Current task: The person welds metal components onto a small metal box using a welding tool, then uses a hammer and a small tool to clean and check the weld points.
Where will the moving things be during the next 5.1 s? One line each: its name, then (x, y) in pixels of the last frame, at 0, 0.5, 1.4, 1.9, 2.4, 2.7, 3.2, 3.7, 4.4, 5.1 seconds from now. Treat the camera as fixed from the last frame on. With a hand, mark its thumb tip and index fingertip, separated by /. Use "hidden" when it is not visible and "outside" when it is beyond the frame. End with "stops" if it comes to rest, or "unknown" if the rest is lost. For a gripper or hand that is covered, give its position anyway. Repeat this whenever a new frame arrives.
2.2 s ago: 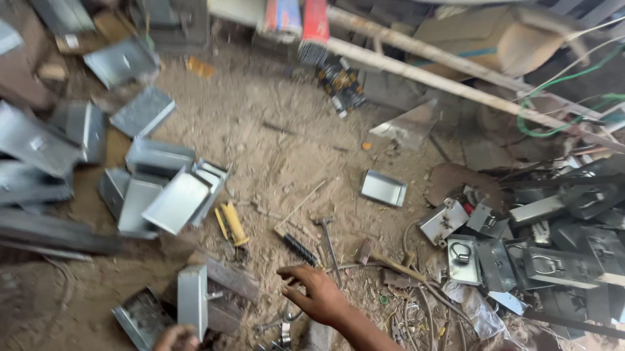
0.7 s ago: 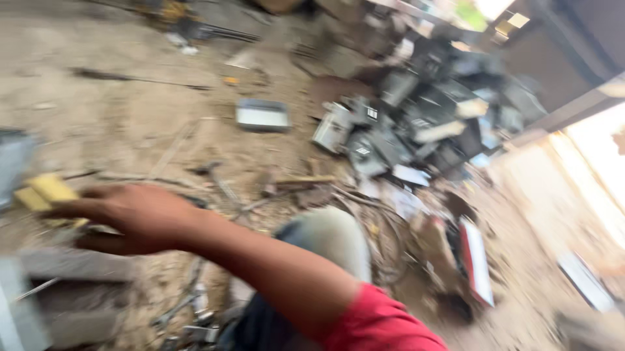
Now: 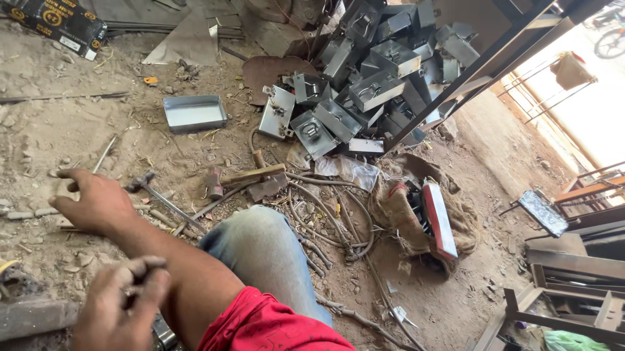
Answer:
welding electrode holder with rod: (123, 247) (123, 247) (123, 247) (123, 247) (123, 247) (123, 247) (123, 247) (123, 247) (135, 224) (147, 220)
left hand: (155, 278)/(153, 268) (167, 283)/(156, 278) (174, 297)/(166, 298) (148, 339)/(147, 333) outside outside outside outside outside outside
right hand: (52, 203)/(60, 174) (53, 200)/(66, 173) (61, 208)/(73, 183) (59, 202)/(72, 177) outside outside (24, 307)/outside (36, 293)/(20, 257) (135, 220)/(131, 200) (160, 229)/(145, 212)

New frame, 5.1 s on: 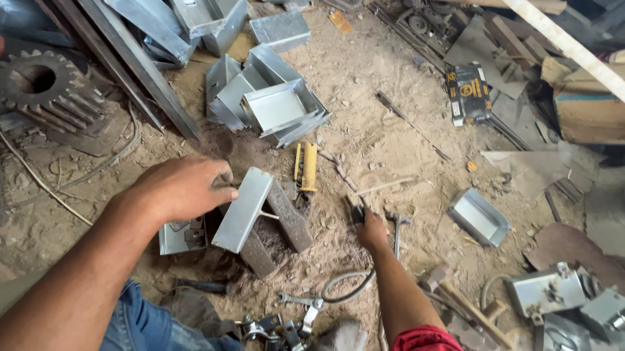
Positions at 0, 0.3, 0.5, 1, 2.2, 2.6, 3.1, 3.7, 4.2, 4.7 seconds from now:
small galvanized metal box with latch pin: (243, 210) (243, 210) (243, 210) (243, 210) (247, 194) (248, 196) (264, 186) (243, 186) (250, 193) (252, 195)
welding electrode holder with rod: (359, 213) (364, 192) (389, 175) (421, 250) (378, 255) (373, 257) (383, 257) (372, 253) (391, 259) (392, 262)
left hand: (234, 196)/(224, 181) (239, 193)/(230, 177) (245, 195)/(237, 183) (239, 203)/(233, 190) (243, 191)/(234, 188) (244, 196)/(234, 194) (267, 217)/(248, 176) (247, 225)/(233, 190) (248, 230)/(231, 213) (245, 237)/(233, 212)
right hand: (359, 226)/(365, 208) (362, 198)/(373, 184) (390, 175)/(396, 172) (389, 252)/(404, 235) (343, 264)/(365, 256) (337, 270)/(362, 258) (347, 270)/(369, 257) (341, 264)/(367, 244) (353, 272)/(374, 256) (351, 274)/(373, 262)

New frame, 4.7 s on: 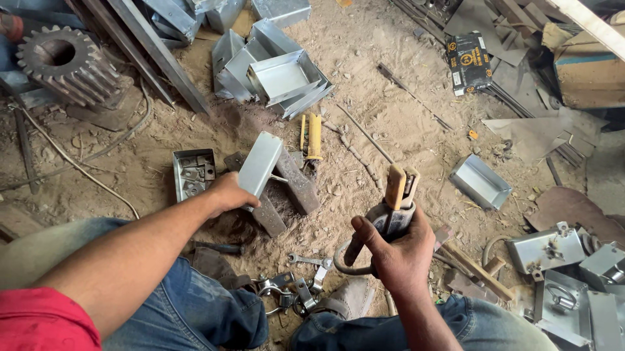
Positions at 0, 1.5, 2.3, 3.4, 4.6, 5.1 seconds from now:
small galvanized metal box with latch pin: (260, 167) (258, 163) (271, 160) stops
welding electrode holder with rod: (394, 210) (410, 221) (397, 257) (332, 277) (329, 279) (325, 278)
left hand: (255, 206)/(243, 183) (231, 136)/(244, 148) (255, 166)/(259, 172) stops
right hand: (356, 220)/(375, 211) (381, 222)/(392, 222) (358, 263)/(380, 256) (306, 280)/(327, 261) (303, 286)/(320, 267) (301, 287)/(317, 267)

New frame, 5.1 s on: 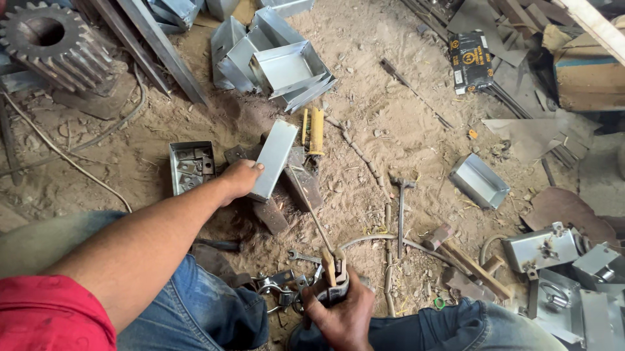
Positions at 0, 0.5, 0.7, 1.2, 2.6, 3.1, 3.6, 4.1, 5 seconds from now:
right hand: (308, 291)/(323, 270) (308, 291)/(324, 280) (303, 293)/(320, 280) (305, 292)/(319, 280) (307, 289)/(319, 276) (310, 296)/(327, 280) (307, 286)/(322, 277) (316, 281)/(328, 273) (309, 283)/(322, 279)

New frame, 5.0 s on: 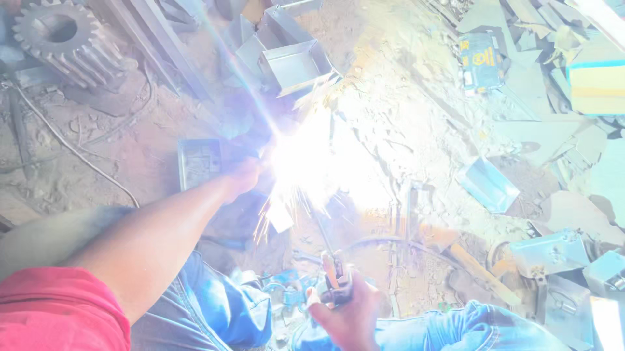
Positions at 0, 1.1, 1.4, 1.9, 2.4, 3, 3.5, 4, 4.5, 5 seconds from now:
small galvanized metal box with latch pin: (278, 158) (278, 160) (275, 159) (266, 159) (274, 163) (281, 152) (268, 151) (283, 151) (287, 162) (285, 168)
welding electrode holder with rod: (336, 283) (355, 279) (355, 277) (357, 276) (357, 274) (361, 273) (363, 268) (365, 274) (369, 272) (376, 275)
left hand: (262, 166)/(268, 172) (264, 163)/(270, 172) (262, 163)/(266, 170) (246, 158)/(248, 163) (271, 188)/(247, 157) (274, 191)/(269, 176) (232, 113)/(248, 125) (240, 113)/(265, 126) (239, 138)/(259, 150) (256, 151)/(249, 164)
right hand: (310, 290)/(324, 286) (323, 286)/(337, 275) (323, 281)/(338, 272) (323, 283)/(341, 265) (322, 279)/(338, 277) (327, 276)/(351, 259) (331, 272)/(356, 253) (334, 271)/(351, 264) (338, 269)/(352, 269) (341, 276)/(360, 271)

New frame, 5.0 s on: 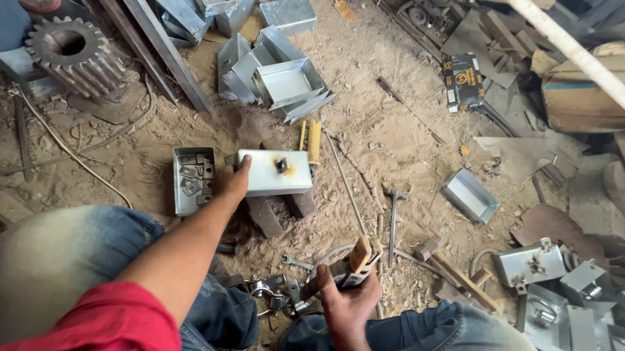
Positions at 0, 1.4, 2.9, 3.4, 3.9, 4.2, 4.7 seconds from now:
welding electrode holder with rod: (353, 267) (334, 282) (338, 279) (342, 280) (340, 280) (341, 280) (448, 207)
left hand: (248, 157)/(240, 170) (316, 342)/(301, 318) (321, 331)/(290, 318) (312, 327)/(306, 311) (316, 337)/(300, 321) (317, 340)/(300, 321) (296, 338)/(296, 298)
right hand: (322, 268)/(340, 263) (305, 294)/(326, 262) (310, 293)/(328, 270) (311, 289)/(329, 264) (310, 288)/(326, 270) (310, 289)/(326, 281) (416, 217)/(422, 221)

